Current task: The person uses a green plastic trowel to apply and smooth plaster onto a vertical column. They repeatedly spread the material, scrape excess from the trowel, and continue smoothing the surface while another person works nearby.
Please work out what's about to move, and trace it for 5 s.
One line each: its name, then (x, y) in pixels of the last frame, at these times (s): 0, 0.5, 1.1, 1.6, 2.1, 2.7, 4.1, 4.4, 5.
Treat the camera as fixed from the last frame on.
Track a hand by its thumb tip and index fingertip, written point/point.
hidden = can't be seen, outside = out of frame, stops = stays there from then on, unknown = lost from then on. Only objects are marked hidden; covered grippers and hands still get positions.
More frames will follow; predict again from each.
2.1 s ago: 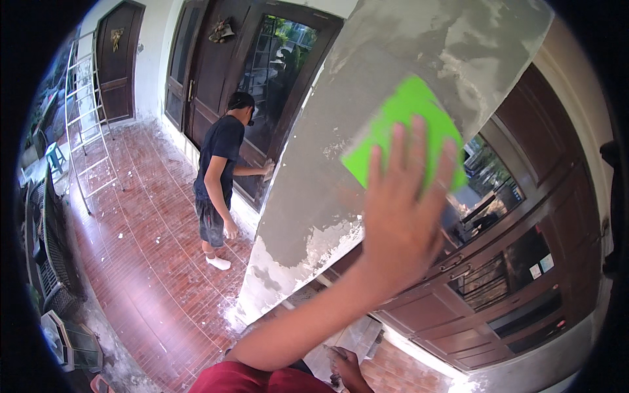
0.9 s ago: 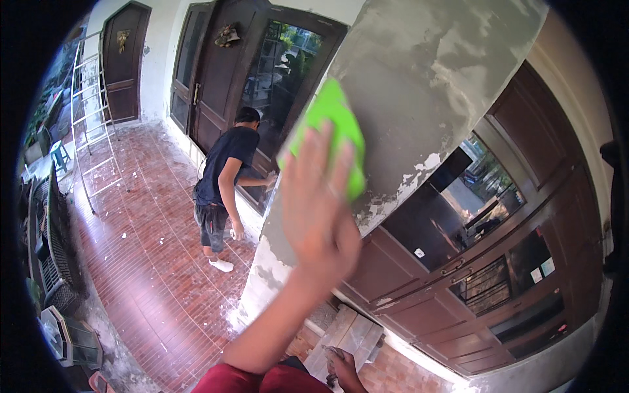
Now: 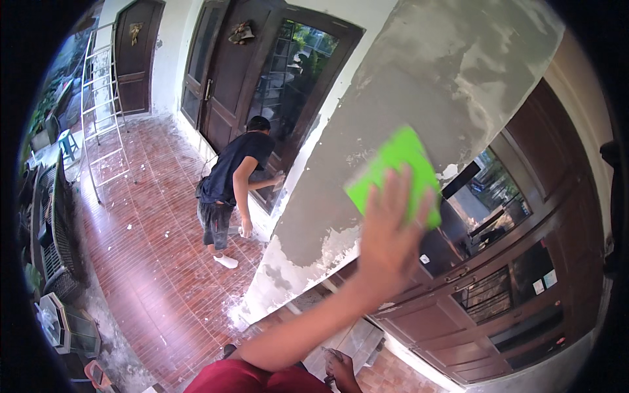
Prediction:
green plastic trowel: (396, 180) (321, 171) (313, 194) (399, 290) (347, 228) (309, 212) (394, 80) (354, 62) (525, 158)
gray plaster-stained rag: (332, 364) (332, 363) (333, 362) (349, 375) (361, 363) (363, 356) hidden hidden hidden
left hand: (405, 229)/(430, 187) (334, 214)/(343, 174) (331, 240)/(337, 212) (392, 311)/(408, 298) (355, 259)/(365, 239) (322, 233)/(318, 213) (387, 99)/(392, 55) (355, 82)/(356, 35) (514, 179)/(546, 159)
right hand: (326, 352)/(324, 356) (327, 352)/(325, 357) (327, 349)/(325, 353) (342, 350)/(339, 351) (357, 353)/(354, 354) (355, 349)/(357, 353) (361, 345)/(358, 351) (368, 348)/(366, 355) (374, 349)/(372, 357)

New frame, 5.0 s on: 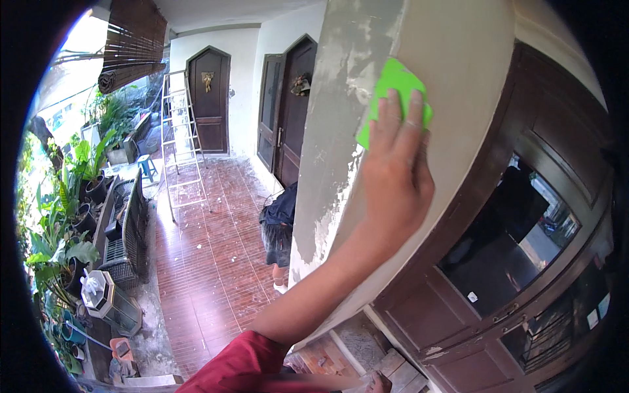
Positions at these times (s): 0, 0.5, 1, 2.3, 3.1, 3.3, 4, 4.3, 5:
green plastic trowel: (395, 103) (317, 78) (397, 111) (336, 80) (346, 293) (329, 302) (293, 106) (356, 99) (327, 88)
left hand: (411, 130)/(415, 91) (322, 83)/(315, 61) (382, 149)/(391, 107) (348, 98)/(340, 73) (333, 304)/(340, 289) (314, 305)/(319, 295) (293, 127)/(285, 102) (374, 131)/(368, 92) (336, 101)/(326, 75)
right hand: (377, 370)/(373, 379) (379, 378)/(374, 385) (379, 372)/(375, 379) (384, 380)/(379, 381) (362, 366)/(358, 369) (352, 367)/(348, 363) (344, 365)/(343, 363) (360, 380)/(359, 376) (376, 385)/(370, 386)

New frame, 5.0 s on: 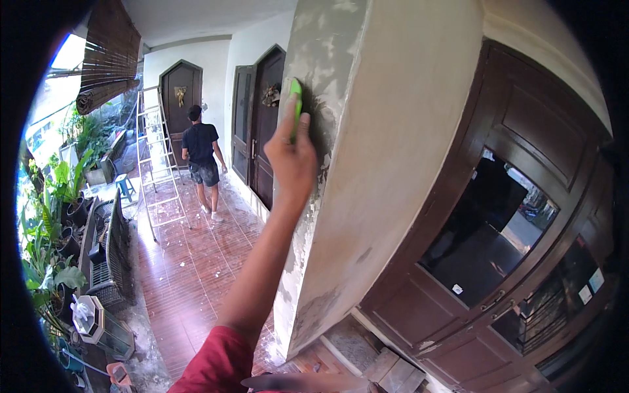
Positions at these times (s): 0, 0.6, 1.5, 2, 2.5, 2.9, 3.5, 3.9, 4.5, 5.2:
green plastic trowel: (294, 106) (264, 123) (262, 112) (335, 116) (285, 108) (325, 137) (325, 119) (273, 120) (320, 154) (342, 156)
left hand: (303, 117)/(292, 94) (272, 135)/(262, 112) (268, 122)/(258, 98) (335, 138)/(325, 109) (293, 112)/(284, 93) (320, 148)/(305, 118) (333, 143)/(325, 110) (281, 128)/(272, 102) (318, 168)/(306, 138) (343, 190)/(338, 157)

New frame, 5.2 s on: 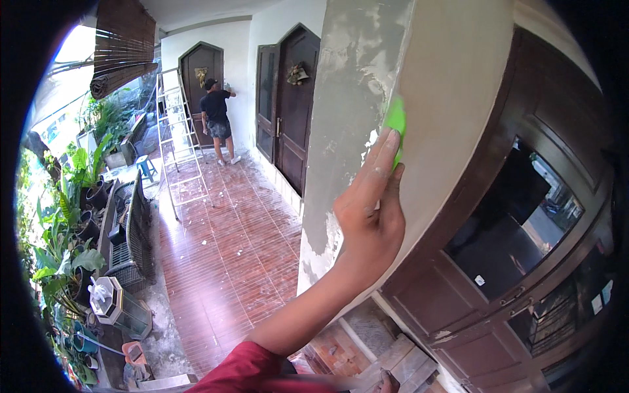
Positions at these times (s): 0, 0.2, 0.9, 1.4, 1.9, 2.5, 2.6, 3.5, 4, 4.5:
green plastic trowel: (394, 133) (331, 123) (326, 148) (365, 130) (319, 125) (316, 173) (308, 144) (315, 141) (312, 214) (355, 197)
left hand: (393, 171)/(392, 133) (336, 136)/(327, 108) (333, 163)/(317, 134) (374, 164)/(365, 129) (329, 139)/(319, 117) (322, 190)/(311, 163) (312, 161)/(303, 140) (325, 160)/(314, 139) (320, 221)/(307, 196) (362, 232)/(362, 207)
right hand: (386, 372)/(381, 373) (389, 371)/(384, 376) (396, 376)/(392, 381) (395, 379)/(391, 382) (397, 374)/(392, 375) (396, 370)/(391, 372) (395, 372)/(390, 374) (394, 380)/(391, 383) (392, 381)/(389, 378) (389, 387)/(386, 385)

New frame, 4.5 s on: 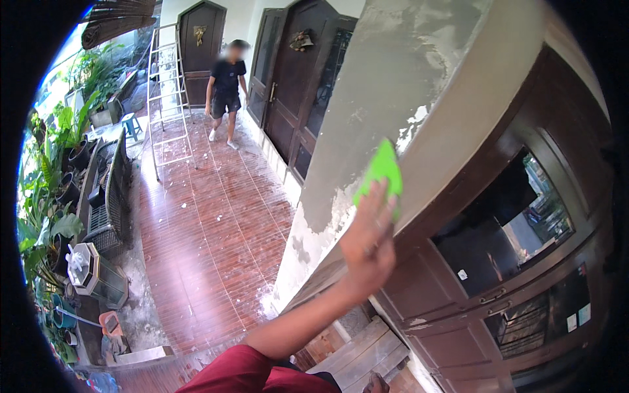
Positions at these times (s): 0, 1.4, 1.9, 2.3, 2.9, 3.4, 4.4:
green plastic trowel: (380, 177) (335, 169) (298, 171) (368, 216) (311, 274) (287, 285) (280, 272)
gray plaster-stained rag: hidden (365, 392) (368, 389) (364, 389) (359, 355) (348, 329) (357, 285)
left hand: (381, 218)/(391, 191) (340, 192)/(335, 171) (306, 182)/(297, 163) (368, 246)/(370, 229) (291, 261)/(294, 247) (273, 265)/(282, 259) (265, 254)/(276, 253)
right hand: (373, 375)/(369, 373) (371, 378)/(366, 379) (373, 377)/(370, 382) (369, 376)/(363, 376) (354, 349)/(355, 346) (340, 329)/(338, 313) (347, 296)/(352, 271)

